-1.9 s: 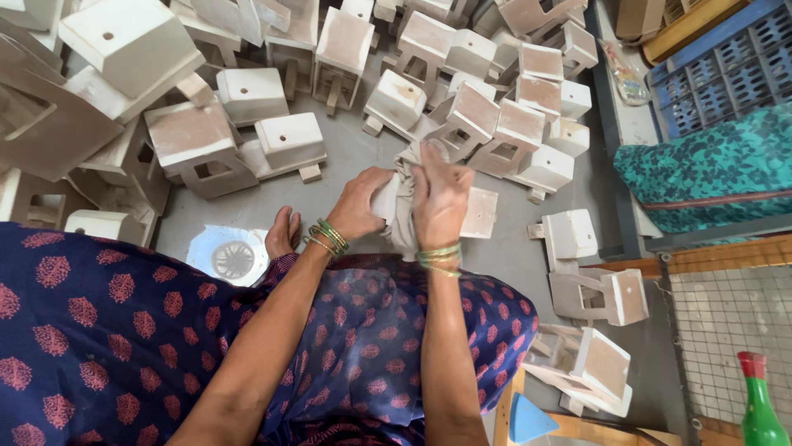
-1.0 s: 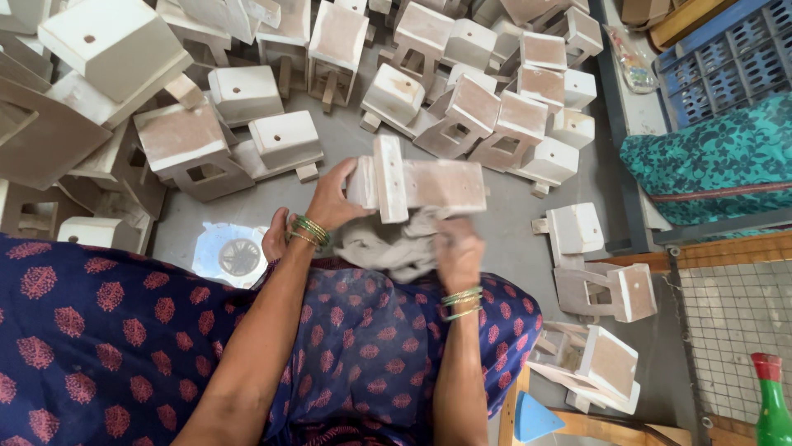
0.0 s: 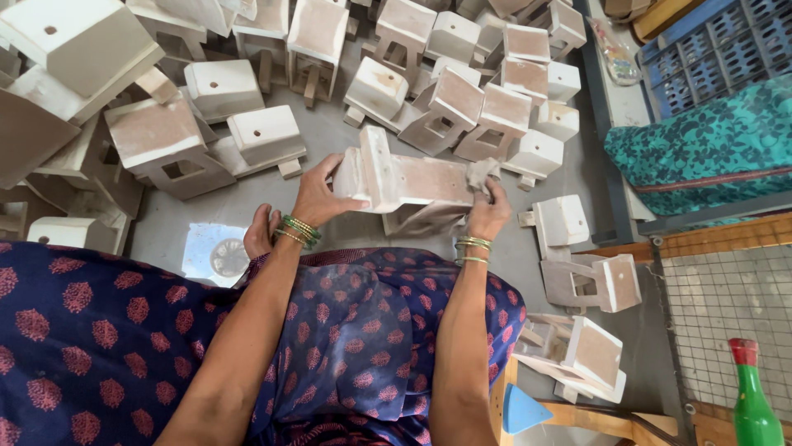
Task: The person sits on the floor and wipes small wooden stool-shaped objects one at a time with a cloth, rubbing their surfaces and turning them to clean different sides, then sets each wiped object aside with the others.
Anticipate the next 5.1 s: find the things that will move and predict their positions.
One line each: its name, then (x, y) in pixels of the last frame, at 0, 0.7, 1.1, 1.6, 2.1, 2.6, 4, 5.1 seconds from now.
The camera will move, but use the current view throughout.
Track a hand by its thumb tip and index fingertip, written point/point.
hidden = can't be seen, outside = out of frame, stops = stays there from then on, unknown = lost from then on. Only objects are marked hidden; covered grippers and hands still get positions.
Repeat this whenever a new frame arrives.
grey wiping cloth: (481, 175) (498, 206) (467, 199) (463, 196) (475, 194) (481, 185) (419, 216) (427, 159)
wooden toy tractor body with stained hood: (408, 183) (387, 203) (380, 200) (385, 209) (385, 209) (390, 193) (384, 196) (393, 189)
left hand: (365, 204)/(350, 160) (334, 174)/(328, 189) (337, 175)/(327, 187) (399, 140)/(369, 122) (457, 82)/(464, 66) (359, 207)/(363, 194) (342, 218)/(347, 171) (364, 206)/(358, 160)
right hand: (481, 192)/(489, 177) (520, 211)/(527, 198) (485, 199)/(486, 189) (480, 184)/(481, 177) (493, 181)/(490, 167) (499, 168)/(493, 157) (415, 240)/(422, 198) (419, 181)/(415, 155)

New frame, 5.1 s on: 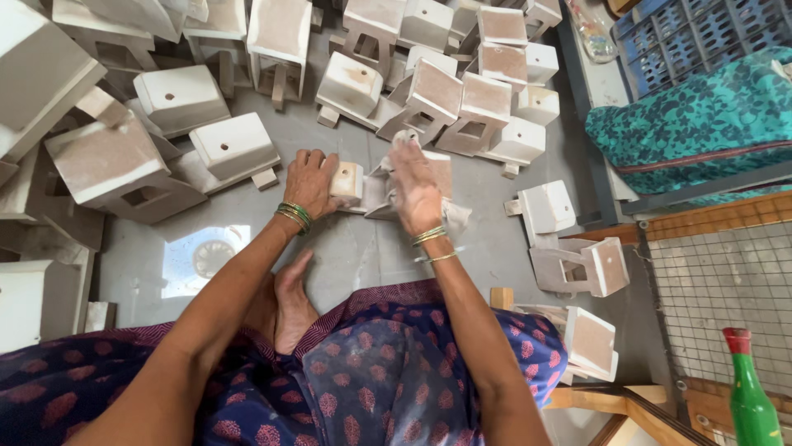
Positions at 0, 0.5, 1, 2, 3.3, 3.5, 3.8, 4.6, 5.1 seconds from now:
grey wiping cloth: (408, 155) (433, 156) (556, 229) (524, 285) (514, 282) (497, 262) (430, 223) (437, 185) (416, 192)
wooden toy tractor body with stained hood: (375, 188) (380, 189) (385, 186) (466, 186) (505, 170) stops
wooden toy tractor body with white hood: (563, 243) (563, 243) (564, 238) (552, 287) (547, 285) (529, 260) (465, 225) (403, 209) (394, 206)
left hand: (346, 206)/(335, 160) (335, 205)/(331, 161) (330, 206)/(331, 164) (416, 205)/(417, 169) (427, 215)/(439, 165) (379, 225)/(394, 184) (348, 240)/(369, 189) (355, 210)/(343, 176) (337, 212)/(330, 175)
right hand: (401, 177)/(395, 151) (431, 172)/(430, 156) (546, 209)/(586, 193) (522, 289)/(521, 259) (512, 267)/(508, 253) (494, 251)/(489, 233) (422, 208)/(421, 194) (431, 197)/(441, 167) (422, 197)/(425, 161)

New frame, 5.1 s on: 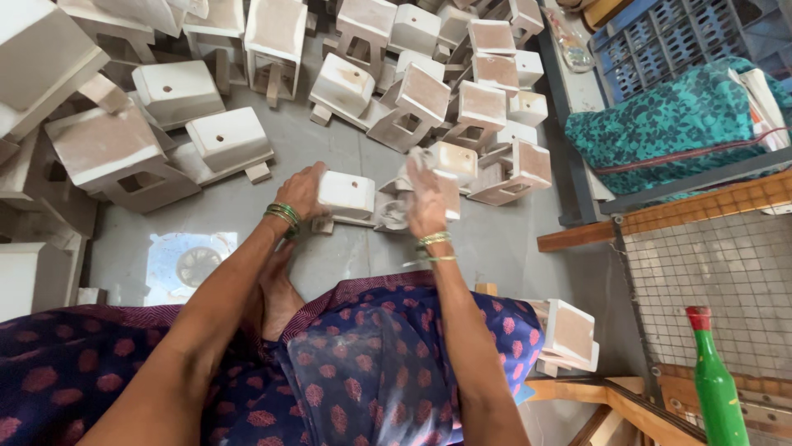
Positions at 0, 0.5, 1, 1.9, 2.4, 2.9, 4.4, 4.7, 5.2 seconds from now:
grey wiping cloth: (406, 192) (393, 181) (443, 210) (429, 206) (379, 234) (388, 229) (407, 219) (394, 232) (342, 259)
wooden toy tractor body with white hood: (384, 203) (387, 200) (387, 200) (384, 189) (386, 189) (387, 187) (387, 187) (386, 187) (389, 203)
left hand: (328, 211)/(322, 174) (339, 214)/(331, 160) (351, 216)/(346, 173) (347, 222)/(334, 191) (349, 223)/(336, 192) (349, 221)/(335, 190) (349, 220)/(336, 191) (352, 220)/(337, 189) (336, 214)/(343, 185)
right hand: (412, 197)/(415, 162) (405, 192)/(400, 162) (456, 183)/(449, 182) (420, 200)/(435, 194) (374, 222)/(385, 211) (372, 218)/(384, 204) (401, 212)/(416, 201) (401, 218)/(411, 211) (347, 253)/(347, 237)

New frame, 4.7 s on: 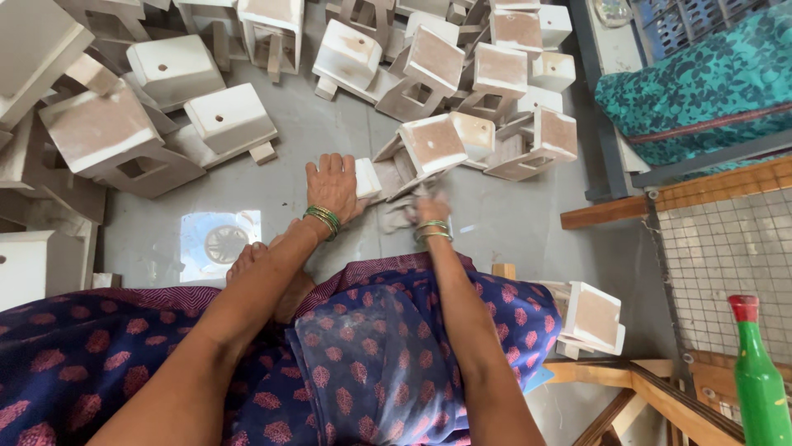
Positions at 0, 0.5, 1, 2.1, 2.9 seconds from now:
grey wiping cloth: (408, 211) (354, 240) (354, 164) (329, 220) (328, 216)
wooden toy tractor body with white hood: (398, 165) (403, 181) (400, 191) stops
left hand: (364, 200)/(347, 168) (348, 193)/(355, 163) (340, 204)/(328, 158) (332, 194)/(331, 163) (322, 193)/(331, 156)
right hand: (416, 196)/(426, 188) (359, 233)/(360, 217) (359, 200)/(341, 165) (332, 241)/(322, 222) (337, 228)/(336, 219)

